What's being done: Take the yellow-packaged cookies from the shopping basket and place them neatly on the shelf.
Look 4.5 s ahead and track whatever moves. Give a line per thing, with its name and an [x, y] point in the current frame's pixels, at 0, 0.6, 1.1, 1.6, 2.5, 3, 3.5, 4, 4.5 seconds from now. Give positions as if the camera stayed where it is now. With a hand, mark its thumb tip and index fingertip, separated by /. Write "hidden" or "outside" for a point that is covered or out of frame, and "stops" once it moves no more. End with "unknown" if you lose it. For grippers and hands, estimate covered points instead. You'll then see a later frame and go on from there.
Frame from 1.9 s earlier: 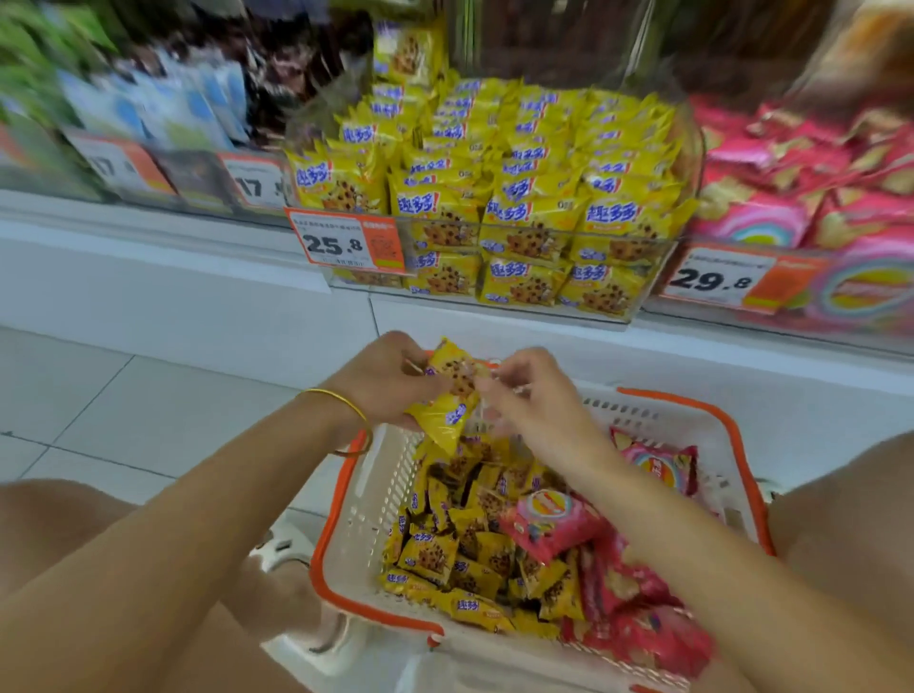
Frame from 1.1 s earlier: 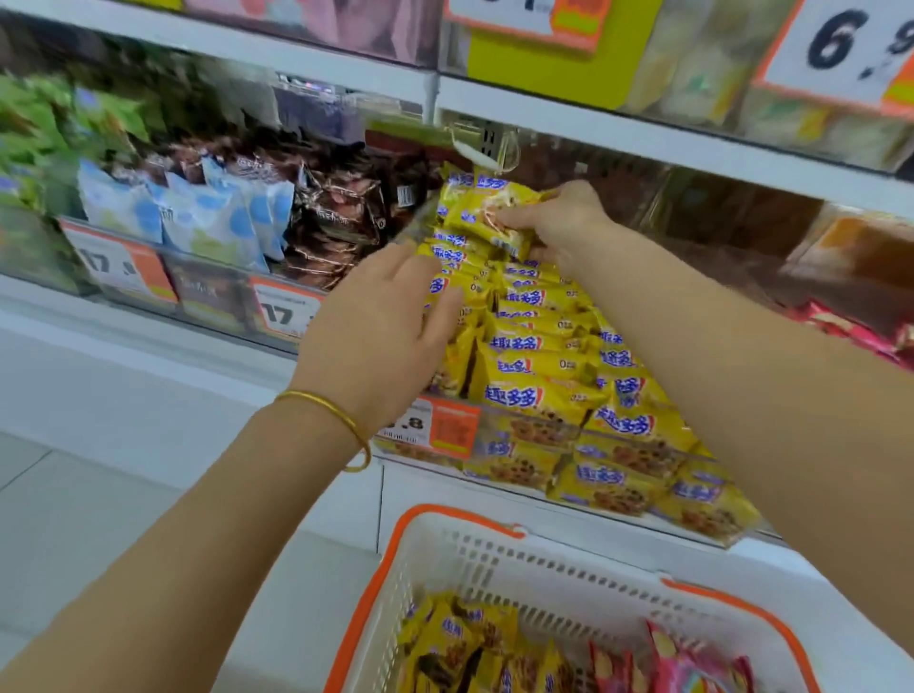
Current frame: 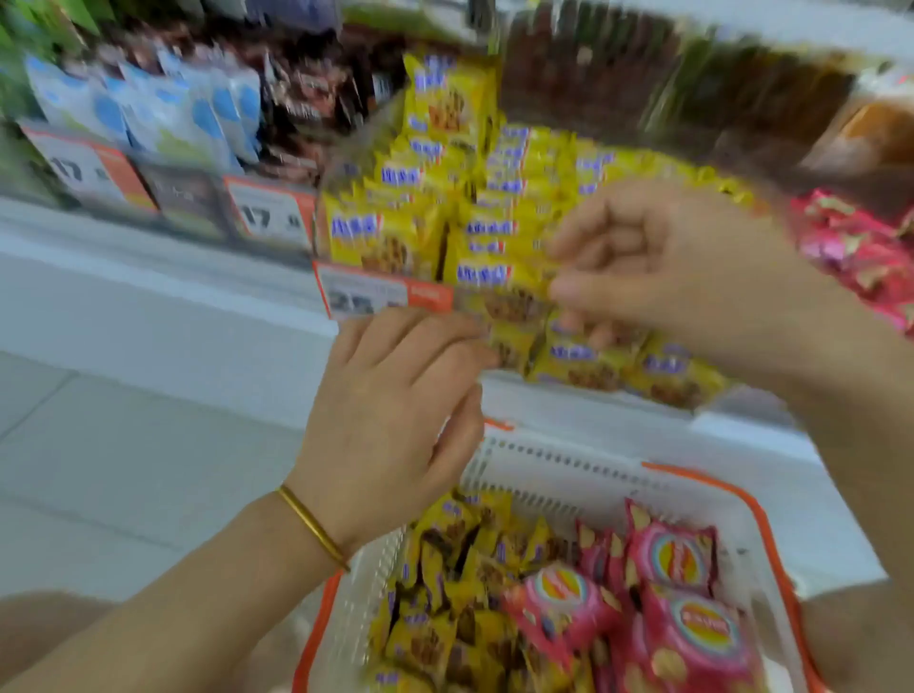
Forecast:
yellow cookie packet: hidden [492, 551] [491, 557] [507, 490] [457, 111] [444, 128] [433, 99] stops
yellow cookie packet: hidden hidden hidden hidden hidden hidden hidden [440, 513] [465, 496]
left hand: [471, 374]/[485, 358] [458, 490]/[457, 470] [457, 501]/[452, 486] [521, 491]/[524, 468] [417, 177]/[401, 150] [415, 181]/[405, 154] [436, 470]/[441, 454] [443, 451]/[438, 443] [467, 484]/[445, 462]
right hand: [540, 290]/[552, 256] [489, 602]/[473, 549] [486, 566]/[495, 535] [534, 501]/[527, 486] [436, 108]/[474, 91] [434, 127]/[479, 80] [498, 475]/[494, 459] [430, 548]/[451, 487] [431, 511]/[457, 491]

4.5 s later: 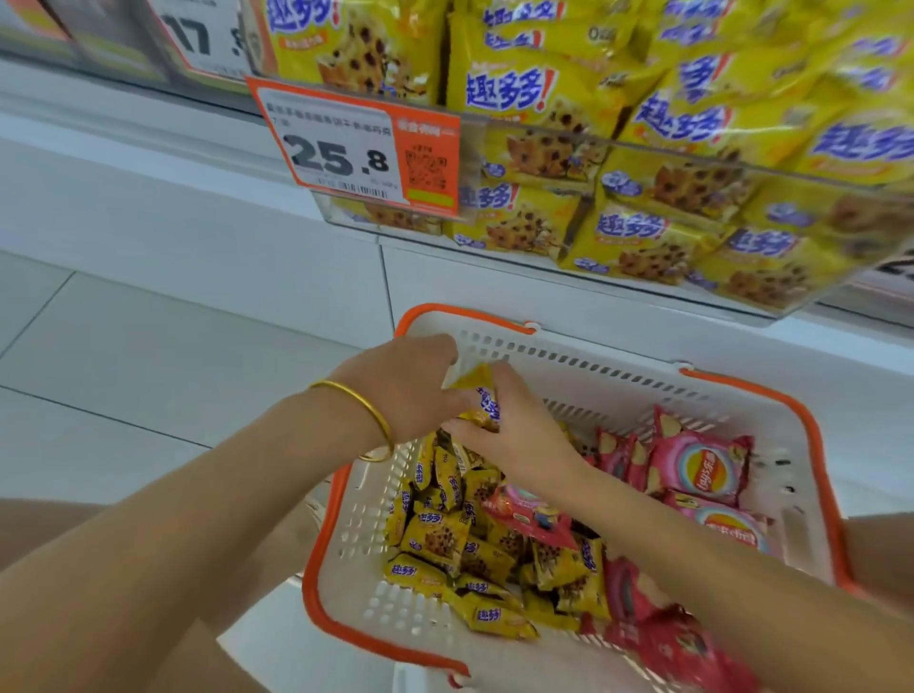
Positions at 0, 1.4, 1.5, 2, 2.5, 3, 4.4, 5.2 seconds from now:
yellow cookie packet: [480, 400] outside outside outside stops
yellow cookie packet: hidden hidden hidden hidden [433, 458] [453, 479] outside outside
left hand: [482, 388]/[458, 363] outside outside [428, 374]/[428, 355] [435, 373]/[430, 352] [438, 382]/[434, 363] outside [438, 183]/[442, 156]
right hand: [442, 415]/[471, 394] outside outside [505, 322]/[498, 266] [458, 485]/[424, 459] [457, 483]/[457, 472] outside [575, 82]/[569, 8]

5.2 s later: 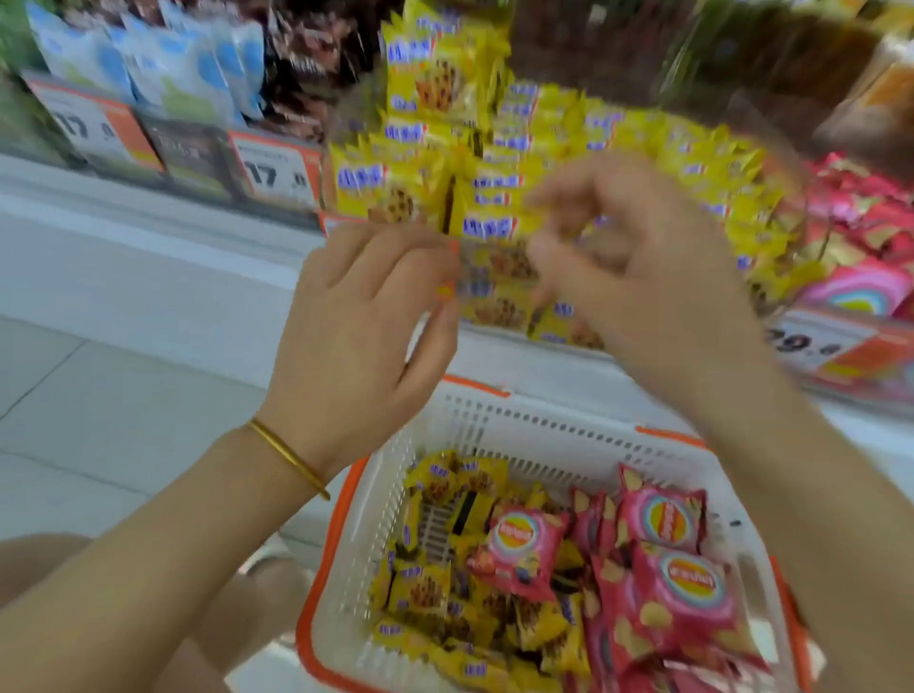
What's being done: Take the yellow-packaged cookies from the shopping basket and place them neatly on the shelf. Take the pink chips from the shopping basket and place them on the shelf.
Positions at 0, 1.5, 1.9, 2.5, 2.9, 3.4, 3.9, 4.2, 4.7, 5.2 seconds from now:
pink Lay's chip bag: [517, 550] [775, 498] outside outside [905, 126] [818, 87] [811, 103] [835, 99] outside hidden
pink Lay's chip bag: [683, 593] [683, 593] [683, 593] [683, 593] [683, 593] [683, 593] [683, 593] [683, 593] [683, 593] [689, 617]
left hand: [448, 285]/[448, 268] [817, 468]/[798, 463] outside outside [849, 176]/[797, 157] [852, 172]/[779, 168] [815, 176]/[775, 167] [869, 165]/[797, 162] [753, 477]/[744, 461] [657, 526]/[653, 508]
right hand: [527, 237]/[521, 208] [873, 471]/[841, 426] outside outside outside/[912, 130] [851, 56]/[875, 54] [813, 118]/[841, 103] [851, 117]/[891, 106] [724, 491]/[710, 471] [650, 587]/[687, 518]

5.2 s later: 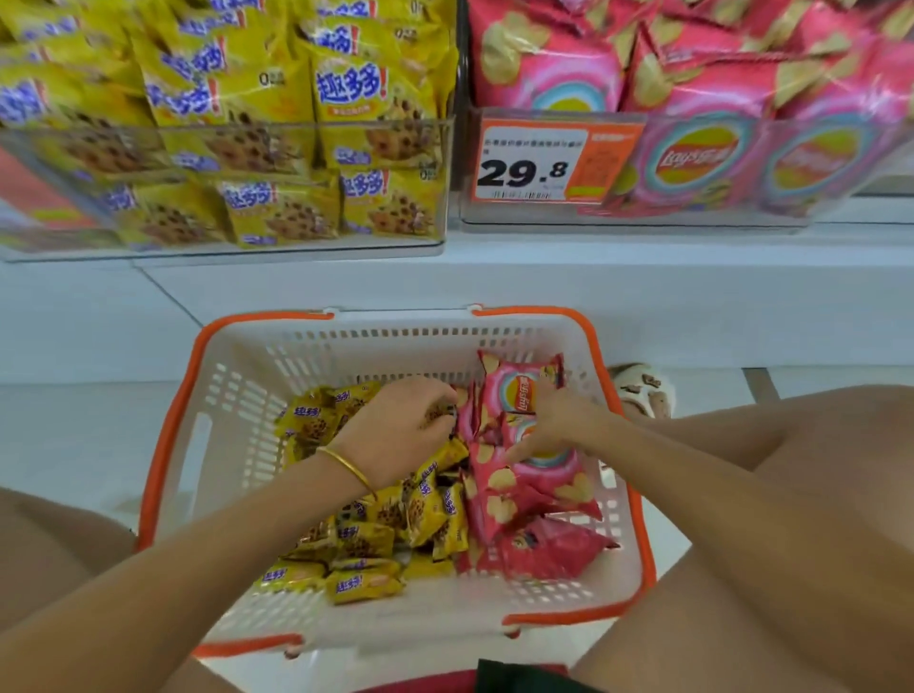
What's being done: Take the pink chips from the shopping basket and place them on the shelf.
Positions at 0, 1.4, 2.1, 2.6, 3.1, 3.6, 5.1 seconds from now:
pink Lay's chip bag: [536, 472] outside outside stops
pink Lay's chip bag: [520, 389] [520, 389] [520, 389] [520, 389] [513, 399] [511, 369] outside
left hand: [460, 405]/[467, 387] outside outside [510, 314]/[542, 288] [447, 384]/[465, 379] [498, 355]/[476, 331] outside
right hand: [496, 457]/[539, 382] outside outside [528, 311]/[516, 300] [523, 417]/[521, 348] [497, 389]/[504, 356] outside

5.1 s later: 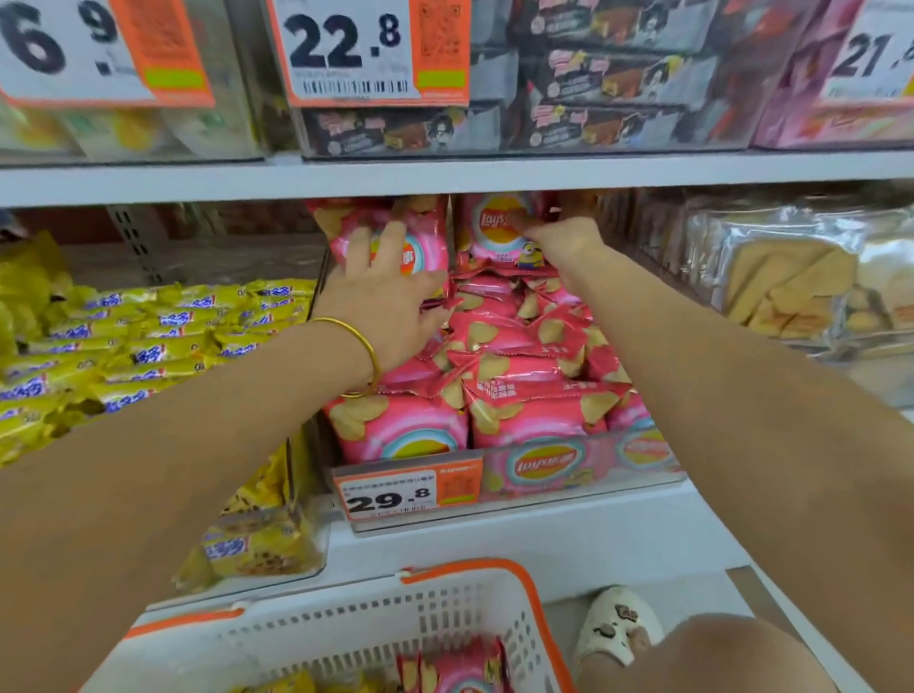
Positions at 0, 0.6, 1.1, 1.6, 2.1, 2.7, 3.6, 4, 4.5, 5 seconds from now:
pink Lay's chip bag: [503, 231] [497, 228] [493, 214] stops
pink Lay's chip bag: outside outside outside outside outside [720, 359] [616, 227] [620, 220] [577, 213] [574, 214]
left hand: [445, 302]/[444, 260] [440, 305]/[433, 261] [449, 505]/[459, 454] outside outside [551, 293]/[541, 307] [519, 247]/[537, 236] [507, 252]/[528, 236] [499, 255]/[514, 244] [497, 261]/[516, 245]
right hand: [504, 212]/[534, 201] [498, 273]/[525, 246] [496, 455]/[477, 400] outside outside [713, 310]/[680, 338] [625, 212]/[671, 218] [623, 212]/[655, 218] [601, 230]/[602, 230] [595, 238]/[619, 199]

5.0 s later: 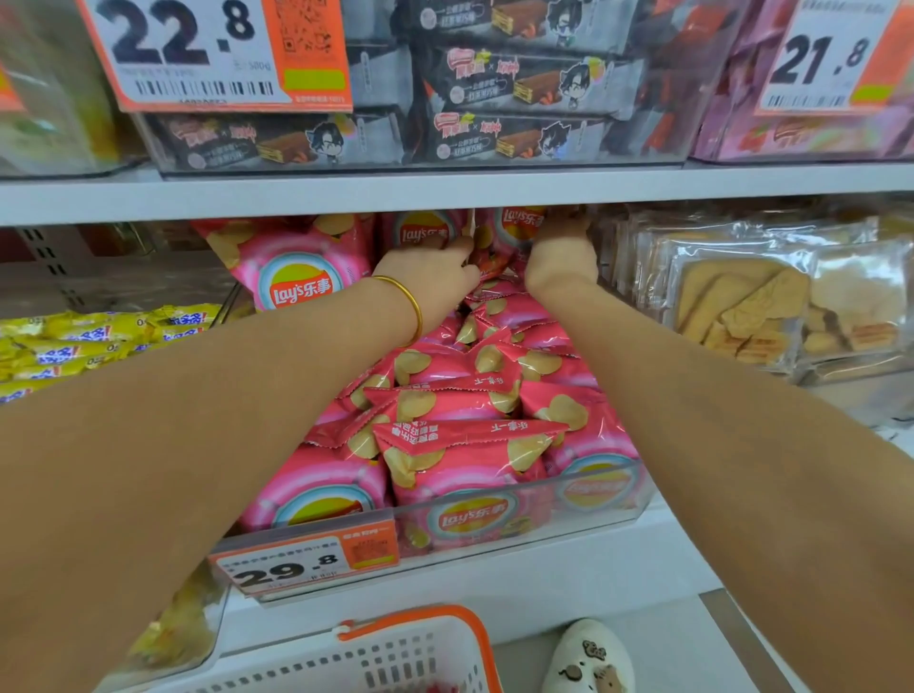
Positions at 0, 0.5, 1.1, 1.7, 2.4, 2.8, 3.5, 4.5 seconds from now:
pink Lay's chip bag: [517, 230] [521, 230] [528, 230] hidden hidden hidden [456, 323] hidden
pink Lay's chip bag: outside outside outside outside outside outside outside [452, 257]
left hand: [436, 281]/[457, 264] [441, 291]/[463, 270] [429, 293]/[460, 275] outside outside outside outside [321, 326]/[326, 247]
right hand: [543, 255]/[568, 213] [539, 284]/[533, 244] [564, 278]/[549, 248] outside outside outside outside [447, 244]/[491, 247]

